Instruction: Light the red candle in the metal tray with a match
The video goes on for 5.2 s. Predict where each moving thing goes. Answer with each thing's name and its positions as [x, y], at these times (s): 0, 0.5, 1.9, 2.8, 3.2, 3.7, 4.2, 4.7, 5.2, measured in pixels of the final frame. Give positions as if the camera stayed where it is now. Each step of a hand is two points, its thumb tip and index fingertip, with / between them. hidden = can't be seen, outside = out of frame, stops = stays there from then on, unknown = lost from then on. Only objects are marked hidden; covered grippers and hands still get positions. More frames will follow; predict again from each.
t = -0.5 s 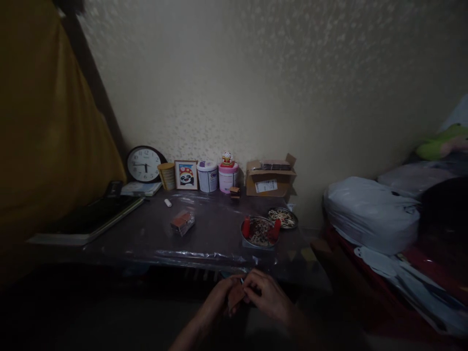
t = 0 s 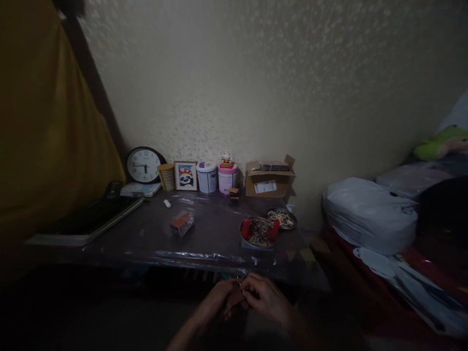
small brown matchbox: [235, 296] [239, 292] [241, 291] [240, 289] [239, 289] [239, 279] [234, 270] [235, 267] [238, 263]
wooden match: hidden hidden hidden hidden [252, 279] [254, 267] [251, 264] stops
left hand: [239, 283]/[249, 287] [230, 305]/[249, 278] [239, 293]/[245, 279] [237, 293]/[242, 277] [232, 298]/[239, 276] [234, 289]/[235, 270] [231, 272]/[233, 264] [230, 269]/[233, 261] [231, 269]/[232, 258]
right hand: [247, 293]/[243, 295] [247, 288]/[242, 288] [252, 286]/[248, 287] [253, 284]/[250, 287] [258, 278]/[257, 280] [256, 269]/[255, 272] [249, 269]/[252, 272] [255, 261]/[255, 255] [256, 260]/[254, 259]

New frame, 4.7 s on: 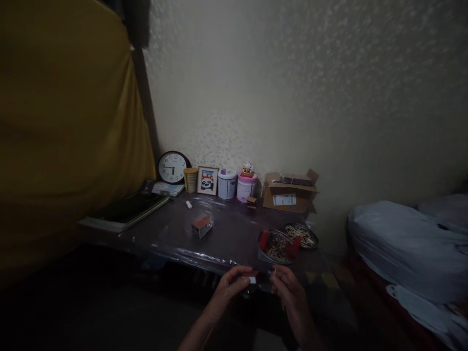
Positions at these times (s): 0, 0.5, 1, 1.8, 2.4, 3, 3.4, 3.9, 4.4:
small brown matchbox: [252, 278] [255, 275] [255, 272] [249, 264] [242, 259] stops
wooden match: [271, 274] [269, 275] [263, 273] [281, 259] [296, 258] [287, 253] [279, 244] [274, 234] [271, 232]
left hand: [248, 280]/[251, 272] [248, 279]/[250, 269] [249, 275]/[250, 268] [244, 265]/[246, 265] [237, 259]/[241, 261] stops
right hand: [273, 276]/[272, 270] [274, 275]/[272, 274] [269, 279]/[266, 277] [289, 265]/[285, 264] [301, 263]/[298, 261] [293, 256]/[292, 256] [284, 249]/[285, 248] [280, 239]/[281, 239] [277, 235]/[277, 236]

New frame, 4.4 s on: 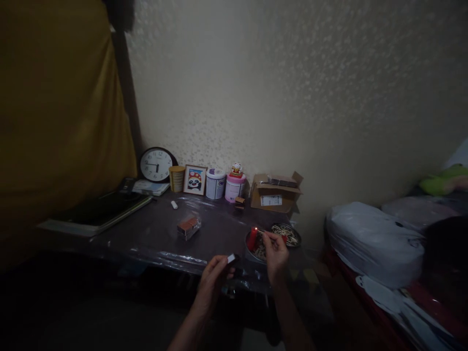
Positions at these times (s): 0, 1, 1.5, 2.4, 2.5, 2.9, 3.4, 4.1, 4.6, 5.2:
small brown matchbox: [233, 258] [232, 258] [232, 259] [229, 259] [229, 258] [230, 260] [229, 261] [239, 276] [240, 288] [241, 287]
wooden match: [260, 232] [259, 231] [259, 231] [282, 257] [332, 271] [309, 254] hidden hidden hidden hidden
left hand: [226, 259]/[228, 262] [226, 258]/[229, 262] [226, 259]/[229, 262] [223, 258]/[228, 260] [223, 258]/[228, 260] [224, 258]/[228, 260] [225, 258]/[230, 260] [234, 273]/[234, 275] [242, 291]/[241, 281] [242, 291]/[242, 280]
right hand: [265, 235]/[265, 236] [264, 234]/[264, 234] [264, 233]/[264, 234] [294, 258]/[296, 264] [307, 261]/[309, 268] [314, 256]/[314, 257] unknown

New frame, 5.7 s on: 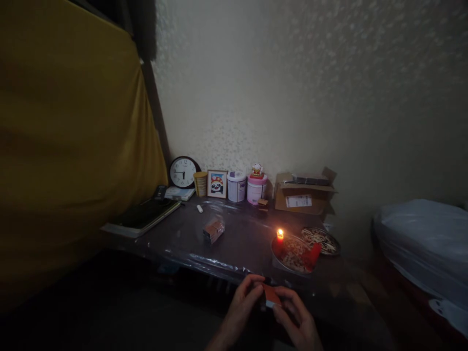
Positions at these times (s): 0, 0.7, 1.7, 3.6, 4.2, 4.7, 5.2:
left hand: [262, 286]/[265, 282] [261, 284]/[265, 290] [261, 286]/[264, 293] unknown

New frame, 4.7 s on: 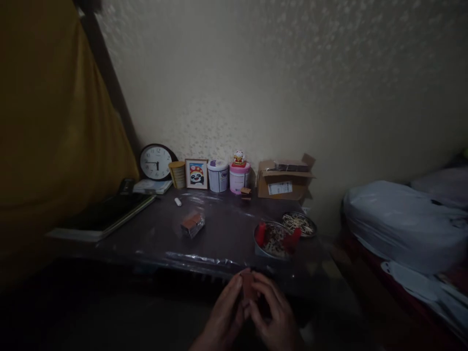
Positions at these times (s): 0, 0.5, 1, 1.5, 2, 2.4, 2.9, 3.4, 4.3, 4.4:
small brown matchbox: [248, 286] [248, 289] [252, 307] [250, 310] [249, 309] [243, 298] [235, 297] [242, 292] [254, 285] [249, 283]
wooden match: hidden hidden hidden hidden hidden [263, 283] [257, 286] [252, 292] [265, 277] [273, 270]
left hand: [239, 280]/[248, 273] [242, 280]/[251, 275] [250, 288]/[262, 297] [250, 291]/[260, 303] [250, 294]/[259, 288] [240, 283]/[250, 277] [234, 277]/[241, 286] unknown
right hand: [255, 301]/[250, 288] [257, 295]/[254, 286] [263, 292]/[255, 294] [262, 299]/[256, 302] [266, 301]/[263, 306] [269, 285]/[263, 287] [261, 289]/[262, 295] [252, 297]/[254, 300] [266, 280]/[268, 284] [272, 274]/[274, 271]

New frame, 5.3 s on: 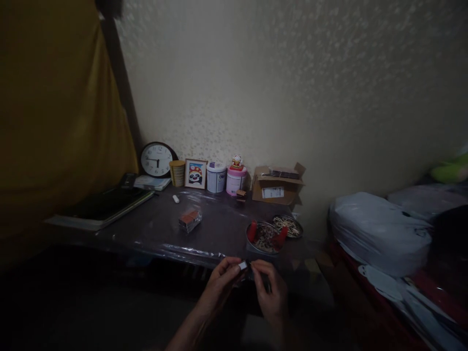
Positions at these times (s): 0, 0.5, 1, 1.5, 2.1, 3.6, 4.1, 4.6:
small brown matchbox: [243, 266] [242, 265] [244, 266] [248, 273] stops
wooden match: [250, 264] [262, 257] [272, 253] [281, 249] [276, 246] [261, 222] stops
left hand: [238, 267]/[239, 262] [237, 264]/[237, 262] [237, 266]/[239, 267] [242, 270]/[244, 272] [246, 273]/[246, 274] stops
right hand: [256, 271]/[254, 269] [267, 262]/[261, 260] unknown

